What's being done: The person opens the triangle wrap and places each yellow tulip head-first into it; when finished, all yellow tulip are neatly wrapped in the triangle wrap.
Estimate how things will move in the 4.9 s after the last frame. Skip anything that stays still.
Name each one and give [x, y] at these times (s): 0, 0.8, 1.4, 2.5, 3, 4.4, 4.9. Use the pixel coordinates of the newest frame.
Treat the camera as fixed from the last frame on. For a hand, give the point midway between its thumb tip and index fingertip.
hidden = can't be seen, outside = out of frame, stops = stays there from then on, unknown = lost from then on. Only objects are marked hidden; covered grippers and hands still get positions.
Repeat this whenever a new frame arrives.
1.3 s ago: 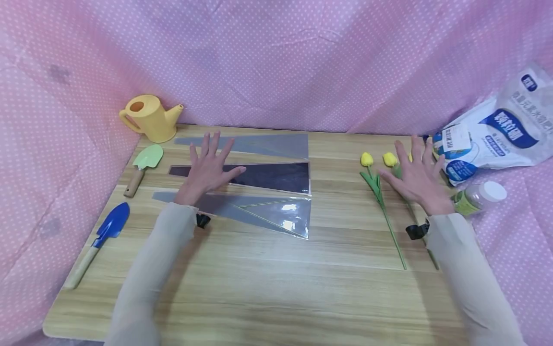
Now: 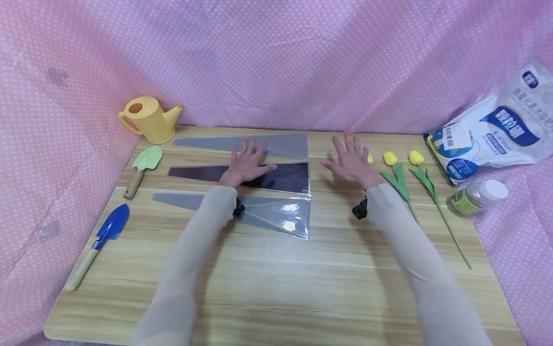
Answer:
right hand: [328, 148] [311, 154] [312, 148] [305, 147] [310, 149] [299, 132] [299, 130]

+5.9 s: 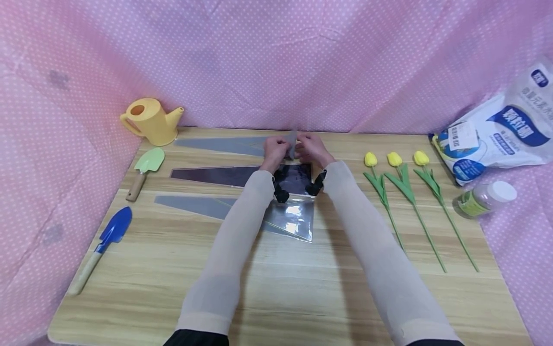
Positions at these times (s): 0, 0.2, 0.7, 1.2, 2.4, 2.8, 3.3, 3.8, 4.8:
right hand: [296, 135] [294, 136] [296, 140] [301, 146] [321, 139] [356, 148] [386, 173] [392, 199] [393, 220]

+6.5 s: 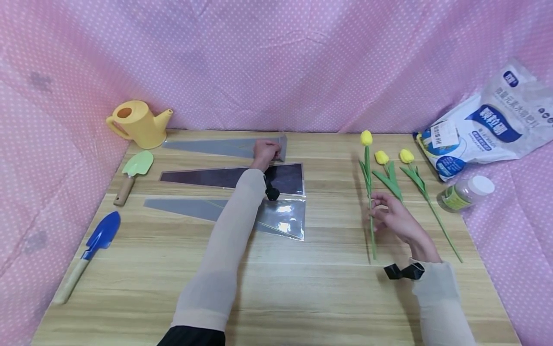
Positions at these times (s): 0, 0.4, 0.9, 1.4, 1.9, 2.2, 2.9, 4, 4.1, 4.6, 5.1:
yellow tulip: [370, 194] [368, 187] [372, 176] [368, 167] [363, 153] [362, 146] [352, 136] [342, 132] [342, 133] [329, 133] [318, 134]
left hand: [278, 146] [278, 146] [278, 146] [278, 146] [279, 147] [279, 147] [279, 147] [280, 144] [280, 142] [284, 137] [285, 136]
right hand: [372, 204] [366, 198] [364, 184] [356, 172] [352, 155] [349, 146] [336, 135] [328, 132] [328, 133] [318, 131] [311, 132]

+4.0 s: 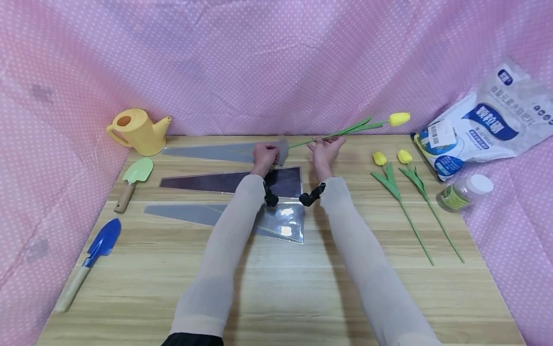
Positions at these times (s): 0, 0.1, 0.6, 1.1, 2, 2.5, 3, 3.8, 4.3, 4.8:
yellow tulip: [337, 135] [337, 136] [324, 136] [313, 137] [303, 140] [297, 140] [293, 141] [288, 144] [283, 145] [278, 145]
left hand: [278, 148] [278, 146] [281, 140] [282, 139] [282, 139] [286, 138] [287, 139] stops
right hand: [324, 135] [324, 135] [314, 134] [308, 135] [316, 133] [311, 133] [305, 135] [316, 137] stops

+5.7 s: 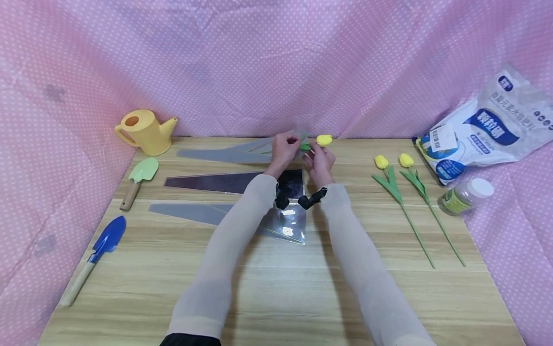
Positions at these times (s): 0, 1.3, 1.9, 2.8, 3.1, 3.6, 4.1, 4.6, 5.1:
gray translucent triangle wrap: [256, 152] [266, 151] stops
yellow tulip: [274, 148] [282, 149] [285, 149] [283, 149] [278, 149] [273, 150] [275, 150] [269, 151] [265, 151]
left hand: [298, 139] [267, 151] [261, 146] stops
right hand: [310, 141] [322, 140] [325, 141] [334, 138] [333, 136] [329, 137] [332, 136] [327, 137] [325, 138]

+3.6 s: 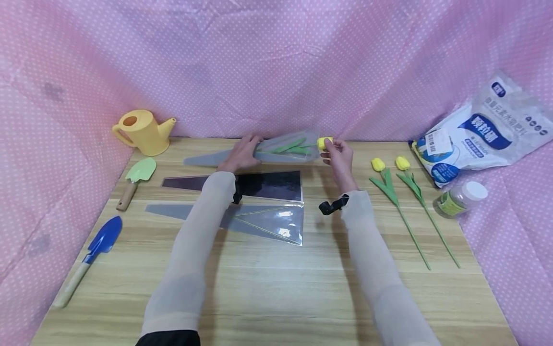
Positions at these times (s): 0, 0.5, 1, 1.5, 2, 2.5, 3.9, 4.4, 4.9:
gray translucent triangle wrap: [264, 152] [263, 152] [265, 151] [265, 151] [266, 151] [266, 151] [266, 150] [257, 148] [250, 151]
yellow tulip: [271, 152] [273, 152] [268, 152] [263, 152] [260, 152] [260, 152] [253, 153] [244, 151] [237, 153]
left hand: [260, 151] [260, 151] [261, 150] [261, 150] [262, 149] [261, 149] [262, 148] [255, 146] [249, 148]
right hand: [327, 139] [330, 138] [325, 140] [323, 140] [320, 140] [325, 138] [317, 139] [309, 151] [303, 158]

